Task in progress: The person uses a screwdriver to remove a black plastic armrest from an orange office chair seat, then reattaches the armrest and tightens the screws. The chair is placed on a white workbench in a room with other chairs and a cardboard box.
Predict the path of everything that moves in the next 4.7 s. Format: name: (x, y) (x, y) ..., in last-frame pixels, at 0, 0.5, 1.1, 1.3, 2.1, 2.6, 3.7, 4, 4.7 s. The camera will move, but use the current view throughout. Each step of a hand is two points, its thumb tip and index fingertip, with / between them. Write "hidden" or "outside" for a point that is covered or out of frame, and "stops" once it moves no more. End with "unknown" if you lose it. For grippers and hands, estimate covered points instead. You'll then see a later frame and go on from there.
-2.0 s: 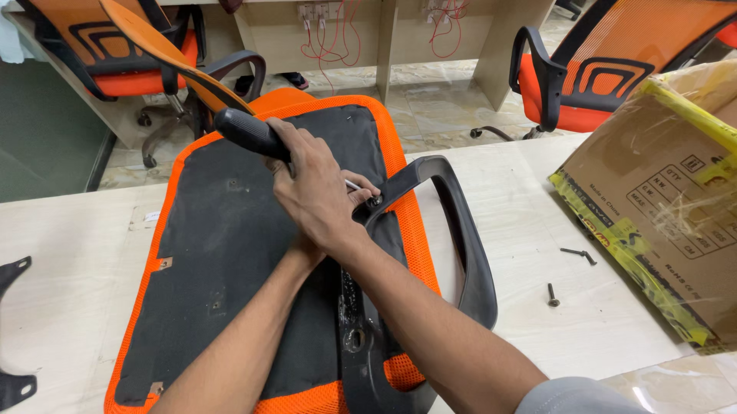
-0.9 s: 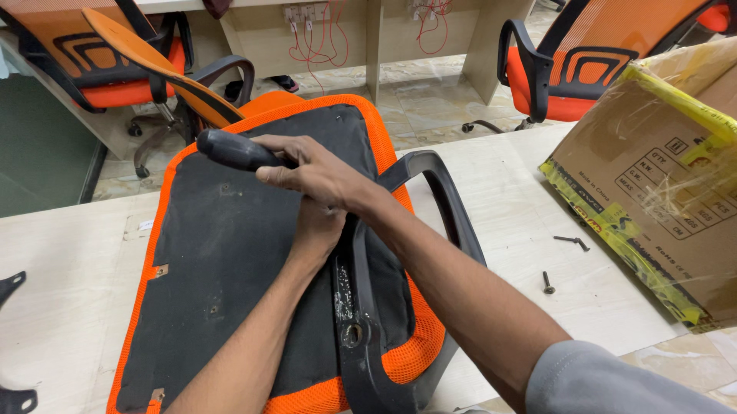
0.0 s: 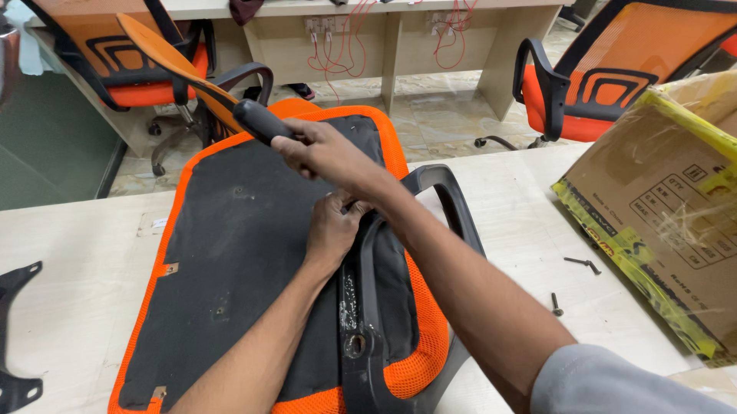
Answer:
black-handled screwdriver: (290, 145) (278, 168) (296, 146) (294, 144) (294, 149) (352, 191) (388, 309) (400, 272) (419, 342)
orange chair seat: (272, 260) (272, 260) (272, 260) (272, 260) (272, 260) (272, 260) (249, 287) (232, 303) (253, 330)
black plastic armrest: (405, 282) (409, 275) (417, 275) (416, 273) (411, 278) (414, 288) (402, 305) (382, 320) (395, 366)
left hand: (371, 201)/(367, 203) (368, 200)/(367, 199) (368, 189)/(375, 185) (363, 188)/(370, 184) (381, 220)/(354, 202) (372, 226)/(356, 199) (243, 386)/(270, 350) (244, 323)/(278, 286) (289, 346)/(320, 315)
right hand: (272, 143)/(268, 144) (230, 174)/(240, 127) (264, 142)/(266, 100) (263, 144)/(261, 93) (251, 145)/(268, 103) (318, 176)/(328, 154) (316, 313)/(353, 286) (316, 281)/(358, 258) (316, 351)/(363, 314)

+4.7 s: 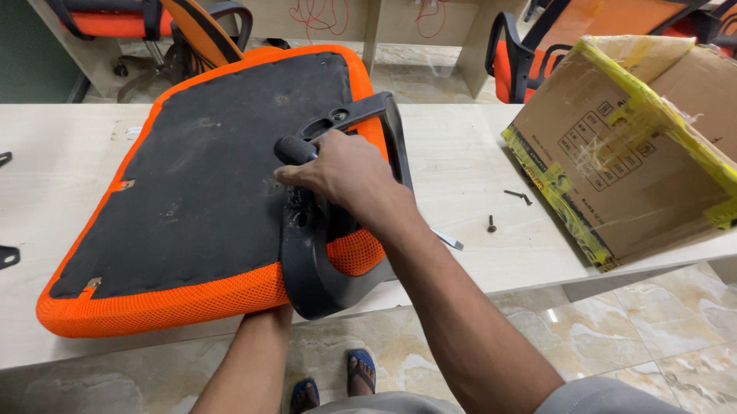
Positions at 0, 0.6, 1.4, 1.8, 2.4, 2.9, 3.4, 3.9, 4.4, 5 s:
black-handled screwdriver: (359, 190) (393, 171) (418, 285) (403, 360) outside outside outside outside outside outside
orange chair seat: (228, 187) (226, 176) (221, 197) (215, 224) (199, 291) (139, 274) (121, 284) (122, 274) (126, 280) (163, 275)
black plastic armrest: (340, 207) (339, 203) (331, 220) (314, 264) (290, 341) (262, 360) (212, 387) (196, 375) (185, 361) (204, 361)
left hand: (258, 217)/(287, 199) (258, 214)/(287, 197) (261, 247)/(292, 232) (243, 291)/(278, 274) (212, 367)/(253, 350) (189, 355)/(231, 350) (183, 321)/(226, 315) (116, 349)/(158, 343) (53, 290)/(94, 294) (121, 265)/(88, 236)
right hand: (277, 179)/(318, 169) (318, 151)/(350, 168) (391, 234)/(402, 259) (388, 290)/(391, 317) (368, 384)/(370, 408) outside (294, 368)/(283, 381) (251, 365)/(256, 378) (233, 366)/(243, 375) (223, 357)/(224, 365)

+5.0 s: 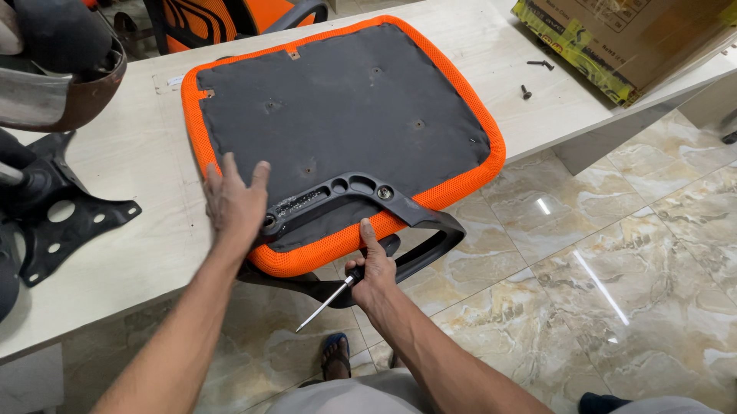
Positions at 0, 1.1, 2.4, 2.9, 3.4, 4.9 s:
black-handled screwdriver: (355, 277) (463, 197) (419, 106) (399, 116) (389, 112) (387, 119)
orange chair seat: (340, 136) (383, 130) (388, 106) stops
left hand: (265, 167)/(223, 154) (357, 185)/(356, 163) (373, 178)/(382, 164) (378, 191)/(377, 197) (385, 192)/(382, 190) (389, 191)/(378, 182)
right hand: (368, 221)/(362, 235) (443, 158)/(449, 166) (405, 87)/(408, 88) (376, 97)/(385, 107) (373, 82)/(372, 76) (371, 110)/(351, 107)

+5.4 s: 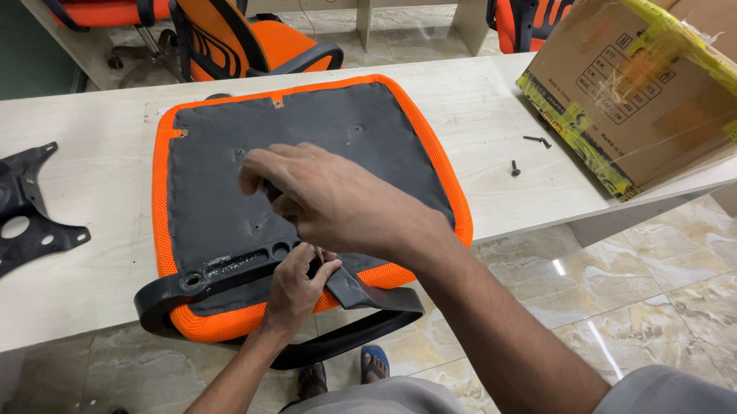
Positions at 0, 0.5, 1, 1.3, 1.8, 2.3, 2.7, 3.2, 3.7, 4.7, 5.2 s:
black-handled screwdriver: (290, 213) (310, 200) (292, 203) (286, 211) (300, 206) (298, 205) (295, 207) (297, 206) (311, 199) (299, 208) (309, 202)
right hand: (267, 209)/(251, 191) (274, 180)/(300, 156) (246, 199)/(254, 163) (275, 222)/(245, 194) (301, 217)/(263, 180) (294, 194)/(266, 165) (277, 206)/(266, 176) (287, 203)/(249, 157) (296, 206)/(262, 146) (281, 222)/(252, 181) (281, 196)/(280, 163)

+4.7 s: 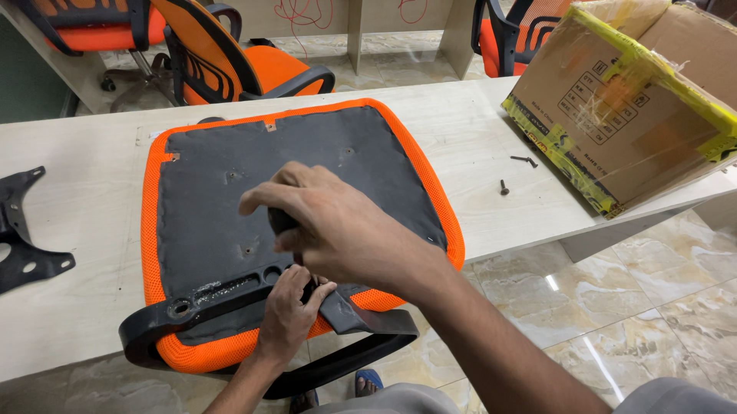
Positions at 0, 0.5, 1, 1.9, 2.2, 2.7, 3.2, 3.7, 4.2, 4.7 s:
black-handled screwdriver: (293, 236) (302, 228) (305, 229) (280, 239) (309, 237) (292, 235) (304, 240) (301, 240) (279, 247) (291, 244)
right hand: (274, 250)/(245, 210) (274, 223)/(273, 191) (277, 218)/(299, 201) (243, 240)/(250, 222) (271, 225)/(307, 203) (259, 221)/(295, 205) (252, 210)/(290, 195) (265, 209)/(266, 207) (265, 259)/(250, 225) (257, 226)/(300, 215)

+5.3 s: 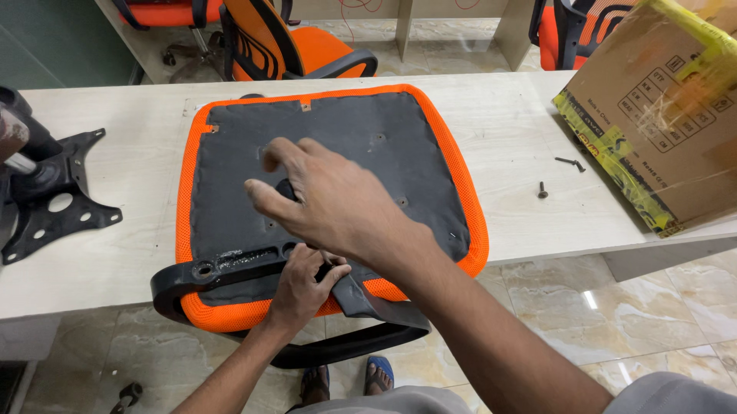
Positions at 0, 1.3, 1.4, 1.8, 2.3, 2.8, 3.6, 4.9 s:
black-handled screwdriver: (302, 213) (321, 206) (305, 201) (307, 205) (312, 209) (287, 211) (282, 214) (290, 213)
left hand: (347, 271)/(340, 267) (344, 263)/(338, 251) (345, 265)/(337, 256) (347, 268)/(339, 261) (345, 265)/(336, 260) stops
right hand: (236, 178)/(262, 154) (288, 169)/(273, 178) (265, 158)/(253, 172) (279, 193)/(263, 170) (283, 166)/(311, 166) (232, 178)/(217, 185) (219, 187)/(225, 180) (263, 213)/(270, 207)

